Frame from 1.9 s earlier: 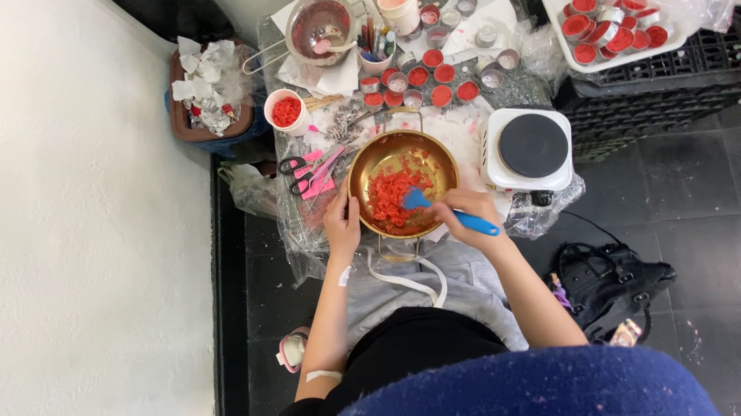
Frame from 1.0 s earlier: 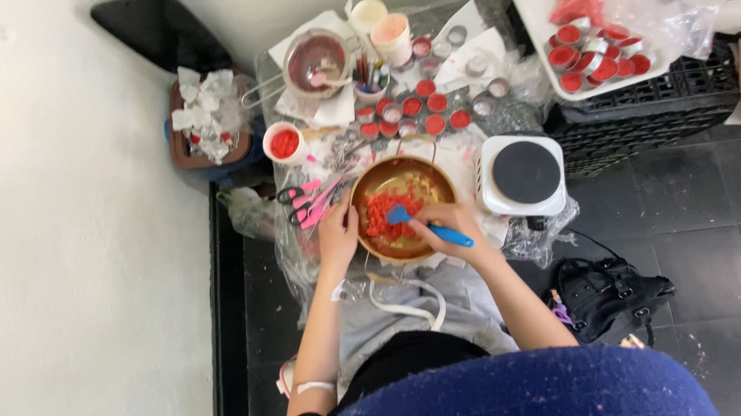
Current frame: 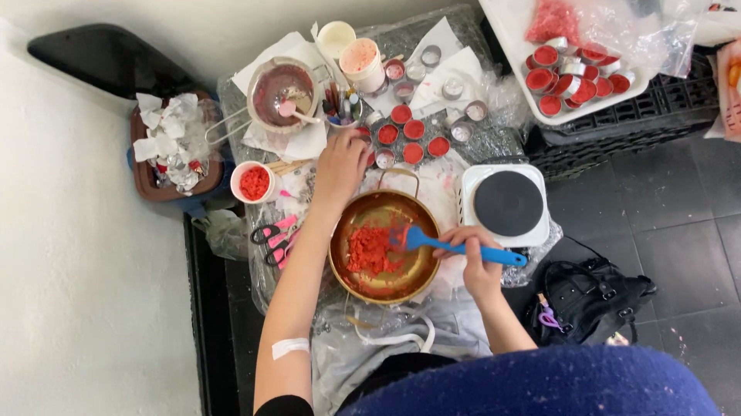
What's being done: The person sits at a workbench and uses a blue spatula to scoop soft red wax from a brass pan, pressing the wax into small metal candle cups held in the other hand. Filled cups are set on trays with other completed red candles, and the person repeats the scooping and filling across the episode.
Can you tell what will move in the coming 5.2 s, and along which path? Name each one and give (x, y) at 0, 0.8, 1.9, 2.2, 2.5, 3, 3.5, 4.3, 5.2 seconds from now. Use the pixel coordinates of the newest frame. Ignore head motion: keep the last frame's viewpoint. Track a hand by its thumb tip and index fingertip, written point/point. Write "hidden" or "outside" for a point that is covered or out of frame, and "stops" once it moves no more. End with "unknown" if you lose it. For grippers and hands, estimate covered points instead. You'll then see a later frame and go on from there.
blue spatula: (459, 248) (426, 227) (450, 252) (458, 239) (468, 256) (453, 281) (436, 240) (473, 252) (475, 262)
small metal candle cup: (348, 187) (321, 242) (378, 247) (381, 254) (367, 244) (363, 244) (373, 251) stops
left hand: (365, 157)/(362, 150) (324, 243)/(300, 234) (387, 250)/(364, 237) (388, 257)/(369, 242) (365, 248)/(358, 229) (365, 250)/(354, 227) (380, 263)/(360, 240) (372, 254)/(356, 229) (372, 254)/(365, 227)
right hand: (468, 239)/(453, 246) (427, 225)/(425, 231) (469, 264)/(460, 267) (488, 251)/(476, 258) (500, 271)/(480, 274) (467, 307)/(460, 309) (476, 244)/(461, 255) (503, 262)/(486, 270) (498, 277)/(485, 285)

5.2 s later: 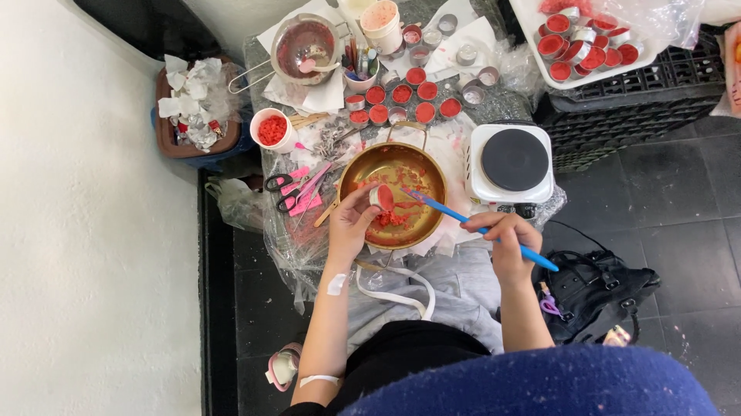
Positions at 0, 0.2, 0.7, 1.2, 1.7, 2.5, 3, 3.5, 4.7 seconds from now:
blue spatula: (480, 229) (448, 234) (473, 231) (462, 237) (465, 237) (440, 211) (398, 212) (404, 211) (404, 211)
small metal candle cup: (382, 198) (378, 199) (369, 191) (377, 200) (384, 206) (369, 196) (292, 195) (304, 206) (370, 201)
wooden craft stick: (325, 214) (325, 214) (325, 214) (325, 214) (325, 214) (325, 214) (325, 214) hidden (390, 200)
left hand: (380, 209)/(375, 184) (379, 210)/(374, 185) (372, 206)/(360, 182) (379, 216)/(369, 189) (380, 220)/(378, 192) (368, 209)/(363, 186) (285, 201)/(285, 190) (282, 208)/(296, 192) (368, 213)/(363, 185)
right hand: (502, 228)/(489, 238) (464, 237)/(459, 245) (487, 237)/(482, 246) (473, 240)/(467, 250) (472, 240)/(470, 252) (437, 222)/(440, 221) (408, 202)/(390, 191) (318, 221)/(317, 209) (402, 203)/(400, 193)

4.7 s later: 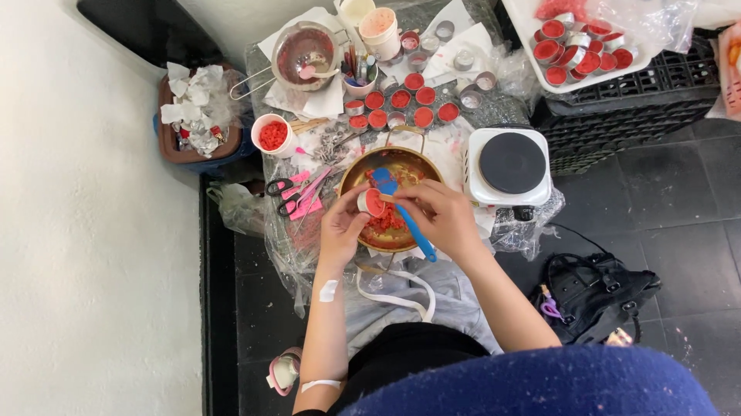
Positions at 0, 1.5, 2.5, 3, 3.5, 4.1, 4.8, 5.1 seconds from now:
small metal candle cup: (372, 202) (384, 213) (384, 212) (384, 206) (372, 202) (383, 205) (381, 199) (371, 198)
wooden craft stick: (391, 200) (405, 207) (407, 207) (402, 217) (434, 206) (407, 201) (403, 210) (422, 194)
left hand: (369, 213)/(365, 186) (378, 221)/(379, 195) (377, 218)/(381, 195) (387, 223)/(376, 198) (379, 220)/(357, 199) (384, 222)/(373, 193) (384, 212)/(377, 193) (372, 214)/(358, 187)
right hand: (403, 204)/(401, 194) (412, 209)/(410, 199) (413, 213)/(408, 202) (408, 222)/(403, 210) (436, 206)/(430, 200) (419, 211)/(412, 199) (416, 218)/(411, 209) (426, 204)/(424, 193)

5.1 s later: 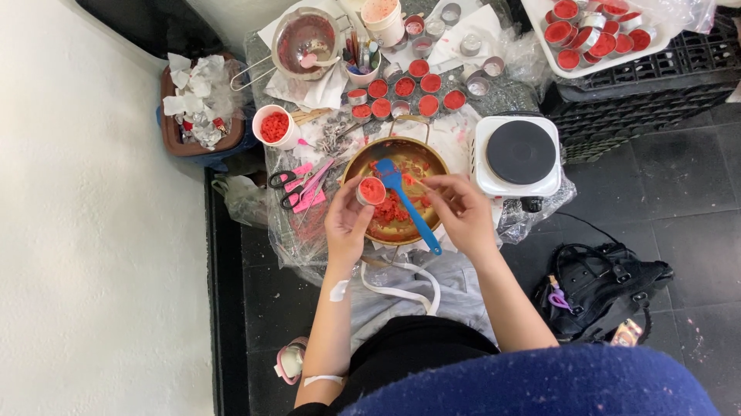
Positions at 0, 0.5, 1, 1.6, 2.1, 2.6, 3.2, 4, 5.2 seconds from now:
small metal candle cup: (370, 191) (370, 195) (377, 193) (383, 194) (381, 191) (382, 193) (397, 198) (368, 162) hidden
wooden craft stick: (421, 186) (419, 181) (404, 193) (408, 197) (412, 194) (409, 202) (412, 187) (420, 168) outside
left hand: (372, 206)/(358, 179) (355, 201)/(367, 181) (361, 202)/(374, 183) (376, 205)/(377, 180) (381, 204)/(373, 179) (393, 206)/(372, 190) (399, 211)/(386, 188) (377, 170)/(354, 142) (407, 127)/(408, 119)
right hand: (427, 196)/(425, 184) (437, 186)/(434, 177) (413, 204)/(414, 192) (414, 207)/(415, 198) (420, 205)/(420, 196) (412, 211)/(413, 202) (420, 197)/(420, 188) (425, 197)/(426, 187) (413, 188)/(411, 182)

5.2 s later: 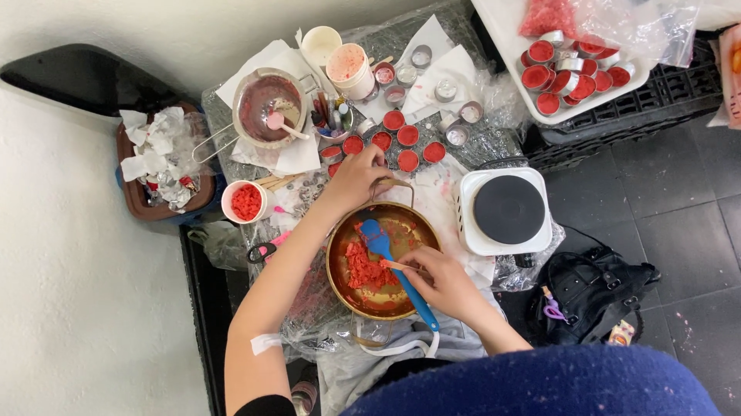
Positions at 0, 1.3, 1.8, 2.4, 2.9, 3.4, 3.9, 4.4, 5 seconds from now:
blue spatula: (399, 275) (399, 275) (399, 275) (399, 275) (399, 275) (400, 297) (445, 267) (435, 275) (453, 277)
small metal candle cup: hidden (368, 168) (400, 306) (390, 318) (394, 318) (301, 288) (323, 289) (339, 296) (366, 320)
wooden craft stick: (396, 266) (426, 259) (420, 298) (406, 285) (352, 286) (301, 287) stops
left hand: (391, 188)/(390, 178) (369, 176)/(363, 172) (402, 292)/(385, 260) (394, 295)/(376, 266) (395, 302)/(378, 270) (309, 269)/(289, 248) (333, 269)/(314, 250) (346, 276)/(324, 255) (375, 292)/(355, 271)
right hand: (405, 272)/(402, 264) (430, 264)/(424, 255) (431, 288)/(431, 285) (419, 279)/(415, 268) (407, 284)/(407, 272) (427, 324)/(396, 326) (469, 260)/(463, 253) (461, 266)/(456, 265) (500, 284)/(493, 276)

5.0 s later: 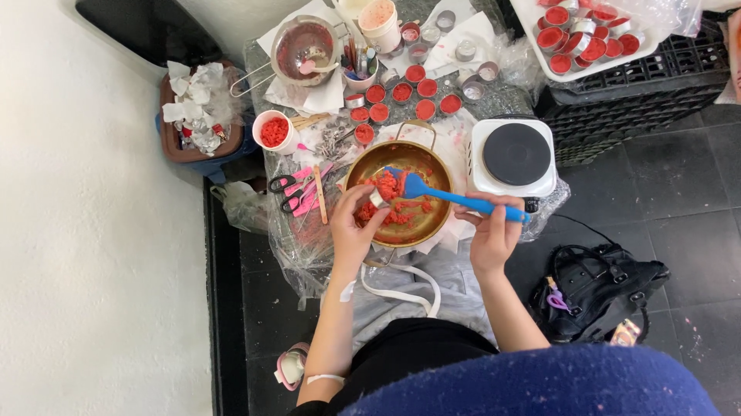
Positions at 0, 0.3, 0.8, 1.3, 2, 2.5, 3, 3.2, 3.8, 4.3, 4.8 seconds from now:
blue spatula: (459, 199) (449, 221) (476, 196) (470, 208) (468, 199) (452, 228) (458, 226) (468, 212) (470, 219) (461, 201) (475, 199)
small metal candle cup: (377, 199) (381, 187) (378, 187) (366, 188) (365, 199) (386, 186) (384, 183) (386, 185) (385, 186) (389, 193) (382, 191)
left hand: (386, 209)/(370, 186) (386, 201)/(369, 184) (384, 201)/(370, 182) (364, 200)/(351, 180) (363, 208)/(350, 189) (391, 200)/(378, 183) (384, 198)/(375, 179) (386, 200)/(377, 178) (384, 201)/(374, 179) (388, 208)/(381, 182) (380, 204)/(376, 181)
right hand: (501, 205)/(496, 200) (481, 240)/(477, 229) (529, 211)/(517, 205) (502, 195)/(491, 201) (517, 195)/(500, 198) (481, 259)/(471, 241) (481, 268)/(469, 253) (518, 259)/(494, 239) (530, 249)/(498, 239) (513, 210)/(494, 217) (532, 209)/(513, 216)

